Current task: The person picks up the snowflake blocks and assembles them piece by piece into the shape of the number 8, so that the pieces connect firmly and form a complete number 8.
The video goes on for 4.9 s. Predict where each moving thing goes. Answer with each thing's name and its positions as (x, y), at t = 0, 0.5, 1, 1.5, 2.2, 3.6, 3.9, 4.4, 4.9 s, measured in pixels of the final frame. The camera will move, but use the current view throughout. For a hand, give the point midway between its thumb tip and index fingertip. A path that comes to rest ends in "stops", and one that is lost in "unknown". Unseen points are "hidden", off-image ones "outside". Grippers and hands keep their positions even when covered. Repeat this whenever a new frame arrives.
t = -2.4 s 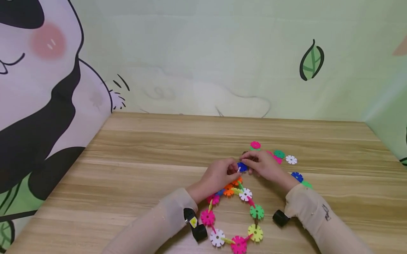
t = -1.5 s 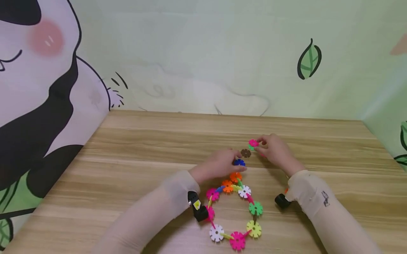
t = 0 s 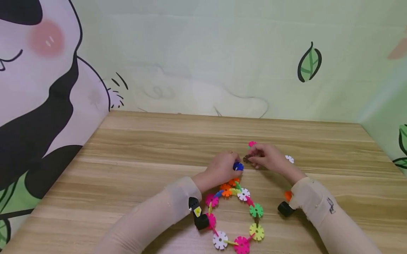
multicolored snowflake block ring assembly: (235, 210) (234, 210) (234, 210) (230, 209) (220, 206) (215, 196) (211, 195) stops
brown snowflake block: (247, 159) (246, 165) (247, 164) (248, 164) (250, 166) (252, 170) (251, 170) (249, 169) (247, 169)
pink snowflake block: (266, 153) (266, 153) (266, 153) (266, 153) (266, 153) (264, 155) (264, 155) (260, 168) (257, 173)
left hand: (236, 165) (236, 164) (237, 165) (236, 165) (227, 182) (248, 165) (245, 167) stops
right hand: (243, 156) (243, 162) (241, 162) (242, 161) (244, 164) (257, 152) (257, 150) (254, 162) (251, 166)

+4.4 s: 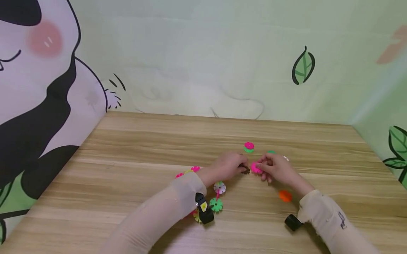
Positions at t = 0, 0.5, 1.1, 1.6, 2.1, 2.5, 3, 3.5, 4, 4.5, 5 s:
pink snowflake block: (256, 168) (253, 173) (250, 172) (251, 172) (251, 172) (250, 171) (248, 169) stops
blue snowflake block: (289, 176) (289, 176) (289, 176) (289, 176) (289, 174) (284, 170) (260, 172) (255, 174) (255, 172) (253, 174) (252, 174)
right hand: (250, 162) (248, 166) (246, 165) (264, 165) (278, 173) (275, 168) (257, 170) (251, 172) (249, 170) (254, 170) (275, 166)

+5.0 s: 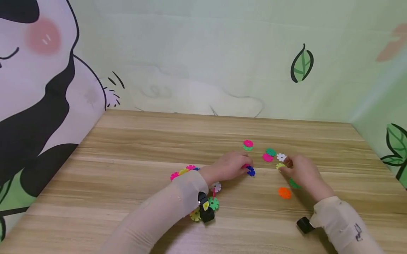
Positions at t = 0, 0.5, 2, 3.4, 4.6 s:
multicolored snowflake block ring assembly: (205, 193) (205, 193) (205, 193) (206, 188) (221, 200)
brown snowflake block: hidden hidden hidden (236, 161) (228, 157)
pink snowflake block: (246, 167) (247, 167) (246, 166) (243, 162) (235, 156)
blue snowflake block: (251, 171) (251, 172) (250, 171) (249, 165) (241, 156)
yellow snowflake block: (280, 167) (282, 166) (256, 176) (255, 169) (248, 158)
left hand: (245, 167) (245, 167) (244, 166) (223, 167) (221, 176)
right hand: (273, 164) (273, 164) (252, 172) (251, 163) (244, 153)

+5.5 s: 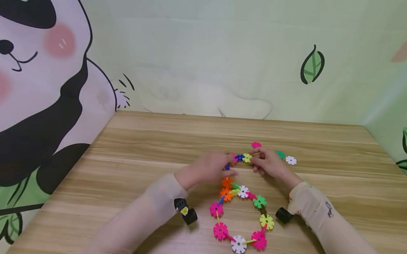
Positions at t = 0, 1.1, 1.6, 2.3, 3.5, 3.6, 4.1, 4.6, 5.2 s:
blue snowflake block: (240, 157) (233, 160) (232, 161) (231, 161) (230, 160) (230, 160) (230, 160) (230, 162) hidden
yellow snowflake block: (247, 158) (240, 161) (240, 161) (238, 161) (237, 160) (237, 160) (237, 161) stops
dark green snowflake block: (280, 155) (280, 155) (279, 154) (278, 154) (244, 163) (244, 163) (243, 162) (241, 164) (241, 166)
left hand: (230, 169) (236, 159) stops
right hand: (244, 154) (240, 155) (265, 147) (270, 151) (243, 162) (242, 162) (240, 163) (239, 164) (246, 159)

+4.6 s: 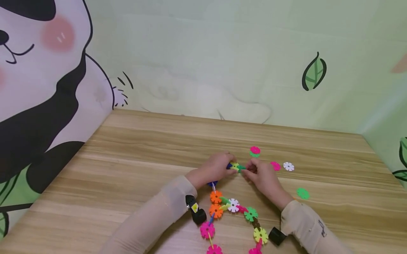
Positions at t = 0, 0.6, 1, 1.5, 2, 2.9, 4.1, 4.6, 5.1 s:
pink snowflake block: (275, 166) (275, 166) (275, 166) (275, 166) (271, 166) (248, 174) stops
left hand: (233, 164) (235, 165) (235, 165) (234, 166) (234, 166) (234, 165) (233, 165) (235, 165) (240, 171)
right hand: (238, 168) (245, 163) (264, 159) (267, 163) (264, 161) (244, 170) (239, 167) (238, 166) (252, 161)

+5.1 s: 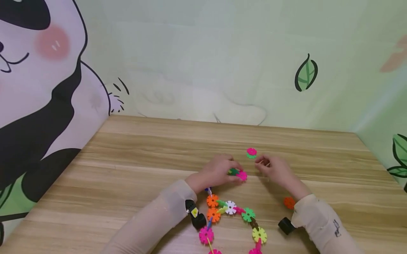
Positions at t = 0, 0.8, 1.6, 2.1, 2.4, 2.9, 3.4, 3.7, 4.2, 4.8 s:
dark green snowflake block: (234, 171) (234, 172) (234, 173) (234, 172) (233, 172) (233, 171) (233, 171) (233, 171) (231, 169) (227, 167)
pink snowflake block: (242, 176) (241, 177) (241, 176) (241, 177) (240, 176) (240, 175) (240, 174) (240, 173) (237, 171) (232, 169)
white snowflake block: (284, 166) (284, 166) (283, 162) (263, 169) (249, 179) (246, 180) (245, 179) (244, 178) (242, 175) (237, 173)
left hand: (237, 172) (236, 173) (237, 173) (237, 173) (236, 173) (236, 171) (236, 171) (236, 171) (234, 170) (228, 168)
right hand: (249, 162) (276, 164) (277, 160) (258, 166) (246, 176) (243, 179) (241, 180) (240, 179) (237, 176) (252, 178)

